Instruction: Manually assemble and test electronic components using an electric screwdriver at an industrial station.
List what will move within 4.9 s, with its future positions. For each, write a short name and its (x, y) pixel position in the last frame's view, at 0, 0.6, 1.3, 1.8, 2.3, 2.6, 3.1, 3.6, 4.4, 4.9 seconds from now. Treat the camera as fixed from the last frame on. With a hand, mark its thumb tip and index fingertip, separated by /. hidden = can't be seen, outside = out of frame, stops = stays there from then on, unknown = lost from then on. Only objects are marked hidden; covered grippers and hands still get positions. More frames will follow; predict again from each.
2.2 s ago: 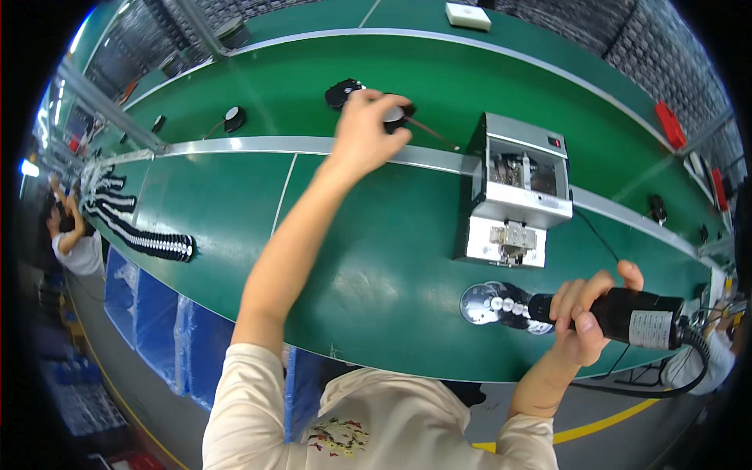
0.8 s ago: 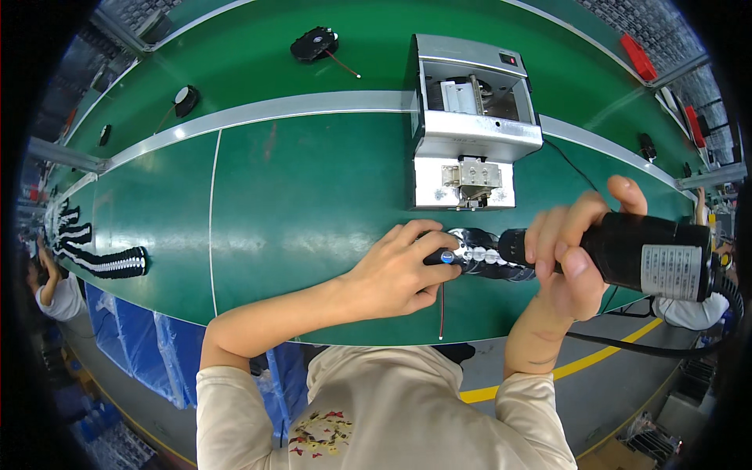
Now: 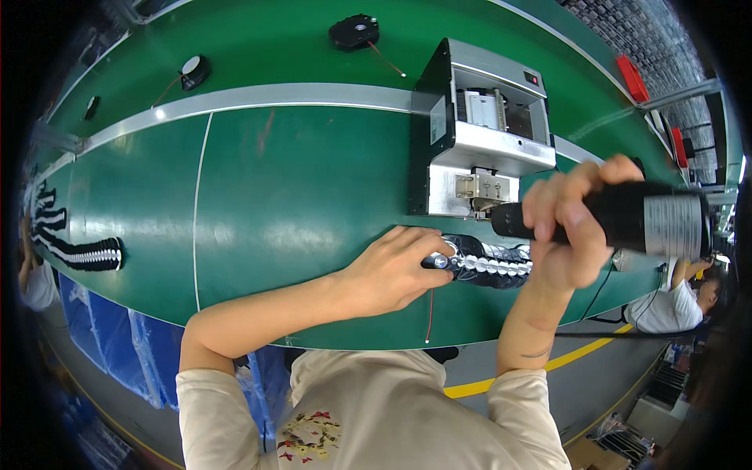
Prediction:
black electric screwdriver: (620, 219) (573, 259) (618, 205) (584, 280) (561, 304) (563, 300) (636, 275) (618, 275) (623, 275) (629, 277)
black round component with red wire: (436, 260) (434, 258) (434, 261) (434, 260) (435, 261) (436, 259) (338, 233) (231, 52) stops
black round component with red wire: (194, 72) (194, 72) (194, 72) (194, 72) (194, 72) (194, 72) (194, 72) (331, 45) (373, 235) (456, 267)
left hand: (437, 284)/(442, 279) (429, 288)/(447, 280) (431, 286)/(447, 279) (432, 287)/(446, 280) (426, 293)/(445, 280) (428, 293)/(446, 279) (319, 248)/(345, 216) (364, 78)/(345, 60) (333, 199)/(322, 199) (404, 282)/(418, 269)
right hand: (571, 202)/(611, 158) (502, 251)/(546, 215) (583, 190)/(618, 138) (538, 277)/(582, 231) (497, 294)/(544, 268) (495, 293)/(538, 259) (610, 277)/(652, 206) (583, 273)/(621, 208) (573, 272)/(614, 211) (575, 275)/(615, 211)

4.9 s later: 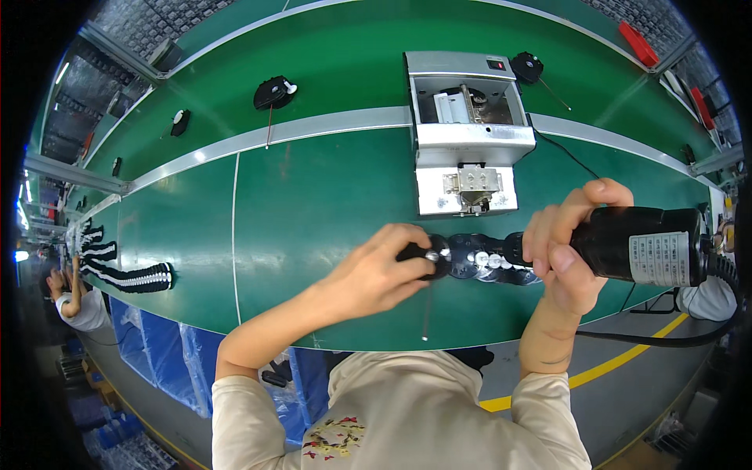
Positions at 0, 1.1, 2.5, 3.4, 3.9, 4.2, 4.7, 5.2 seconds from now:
black electric screwdriver: (623, 246) (602, 156) (544, 254) (579, 222) (553, 281) (524, 338) (575, 270) (549, 253)
black round component with red wire: (425, 256) (446, 259) (437, 260) stops
left hand: (416, 284)/(426, 270) (452, 284)/(460, 277) (444, 290)/(453, 284) stops
right hand: (555, 252)/(593, 174) (544, 151)/(562, 79) (471, 255)/(503, 218) (528, 224)/(561, 159) (489, 282)/(534, 243) (462, 311)/(495, 291) (525, 270)/(571, 203) (484, 253)/(531, 205)

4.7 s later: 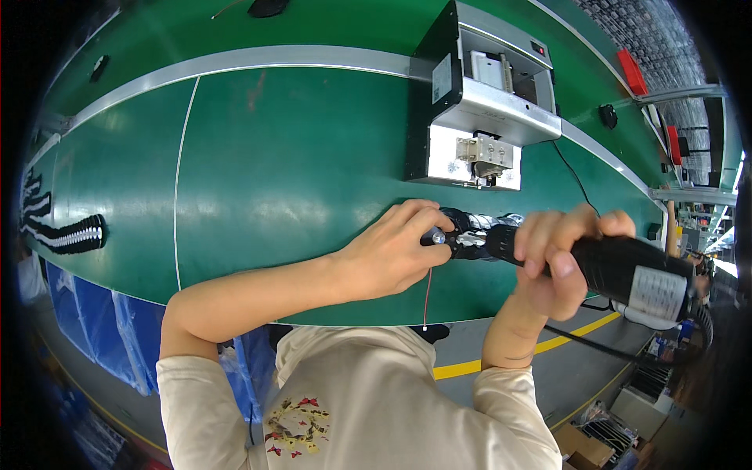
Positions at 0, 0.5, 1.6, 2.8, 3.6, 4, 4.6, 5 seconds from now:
black electric screwdriver: (609, 268) (584, 247) (605, 247) (649, 256) (644, 254) (642, 257) (646, 265) (647, 249)
black round component with red wire: (437, 235) (440, 235) (439, 233) (372, 239) (346, 239) (326, 283) outside outside
black round component with red wire: (268, 6) (268, 6) (268, 6) (268, 6) (268, 6) (268, 6) (268, 6) (482, 11)
left hand: (427, 263)/(442, 254) (425, 266)/(440, 256) (425, 264)/(441, 250) (360, 299)/(346, 218) (277, 285)/(334, 190) (303, 233)/(308, 226) (304, 8)/outside (480, 55)/(480, 22)
right hand: (560, 259)/(613, 206) (517, 235)/(570, 196) (553, 246)/(601, 169) (617, 248)/(649, 184) (607, 248)/(640, 185) (607, 252)/(637, 188) (606, 254)/(639, 204) (607, 255)/(656, 196)

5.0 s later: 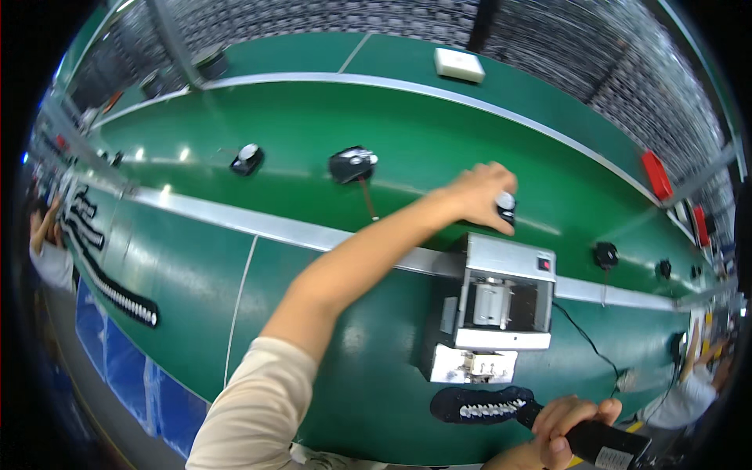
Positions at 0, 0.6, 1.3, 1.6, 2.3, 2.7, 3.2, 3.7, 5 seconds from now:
black electric screwdriver: (593, 439) (590, 439) (588, 441) (587, 440) (586, 442) (592, 407) (579, 401) (571, 403) (570, 397)
black round component with red wire: (503, 208) (356, 328) (388, 408) (452, 421) (455, 417) (444, 417) (433, 417) stops
left hand: (505, 231)/(508, 191) (371, 255)/(373, 250) (378, 401)/(378, 391) (432, 423)/(449, 422) (437, 422)/(451, 419) (437, 419)/(443, 417) (425, 423)/(439, 420) stops
right hand: (556, 444)/(617, 395) (554, 440)/(614, 384) (546, 442)/(601, 380) (540, 443)/(590, 382) (539, 443)/(595, 378) (545, 396)/(593, 350) (538, 386)/(576, 344) (534, 391)/(572, 348) (543, 382)/(591, 339)

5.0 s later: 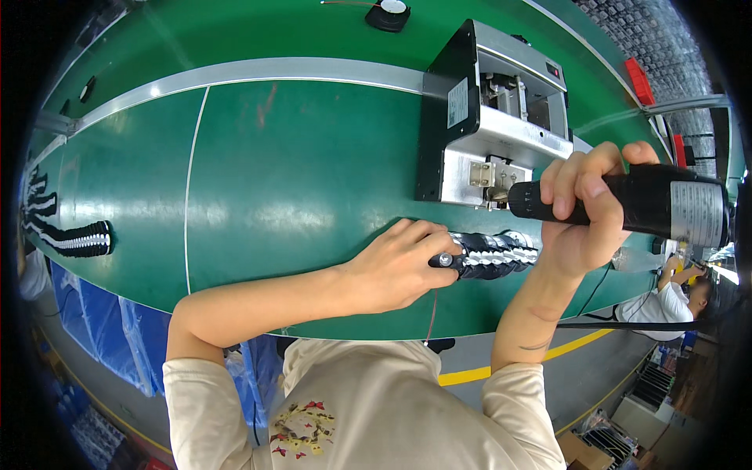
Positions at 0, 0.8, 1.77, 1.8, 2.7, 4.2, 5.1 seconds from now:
black electric screwdriver: (629, 202) (561, 332) (637, 284) (639, 284) (630, 287) (643, 288) (631, 235)
black round component with red wire: (443, 258) (443, 260) (459, 16) stops
black round component with red wire: (388, 14) (388, 14) (388, 14) (388, 14) (287, 116) (453, 259) (437, 259)
left hand: (430, 283)/(450, 277) (427, 287)/(448, 279) (350, 31)/(375, 12) (374, 20)/(397, 4) (260, 119)/(256, 109) (427, 289)/(460, 278) (425, 283)/(441, 277)
right hand: (595, 178)/(634, 131) (498, 312)/(554, 293) (604, 279)/(650, 234) (603, 278)/(648, 234) (589, 284)/(629, 232) (601, 283)/(642, 220) (582, 222)/(626, 172)

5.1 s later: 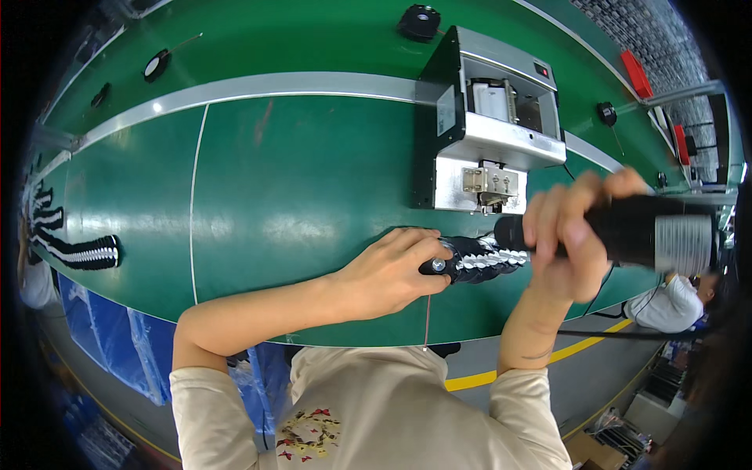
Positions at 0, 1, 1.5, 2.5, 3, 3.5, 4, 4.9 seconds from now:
black electric screwdriver: (623, 234) (611, 263) (622, 214) (548, 325) (634, 280) (623, 286) (628, 299) (648, 239)
black round component with red wire: (436, 264) (435, 263) (434, 265) (434, 265) (360, 192) (379, 2) stops
black round component with red wire: (156, 65) (156, 65) (156, 65) (156, 65) (156, 65) (256, 35) (339, 237) (473, 273)
left hand: (425, 289)/(441, 282) (426, 287)/(441, 280) (427, 288)/(442, 281) (422, 297)/(442, 284) (346, 212)/(377, 178) (267, 43)/(252, 27) (308, 252)/(343, 194) (436, 287)/(455, 279)
right hand: (571, 223)/(617, 170) (569, 258)/(627, 194) (585, 199)/(624, 145) (479, 309)/(530, 285) (599, 281)/(654, 216) (577, 284)/(629, 225) (575, 297)/(627, 232) (595, 220)/(643, 158)

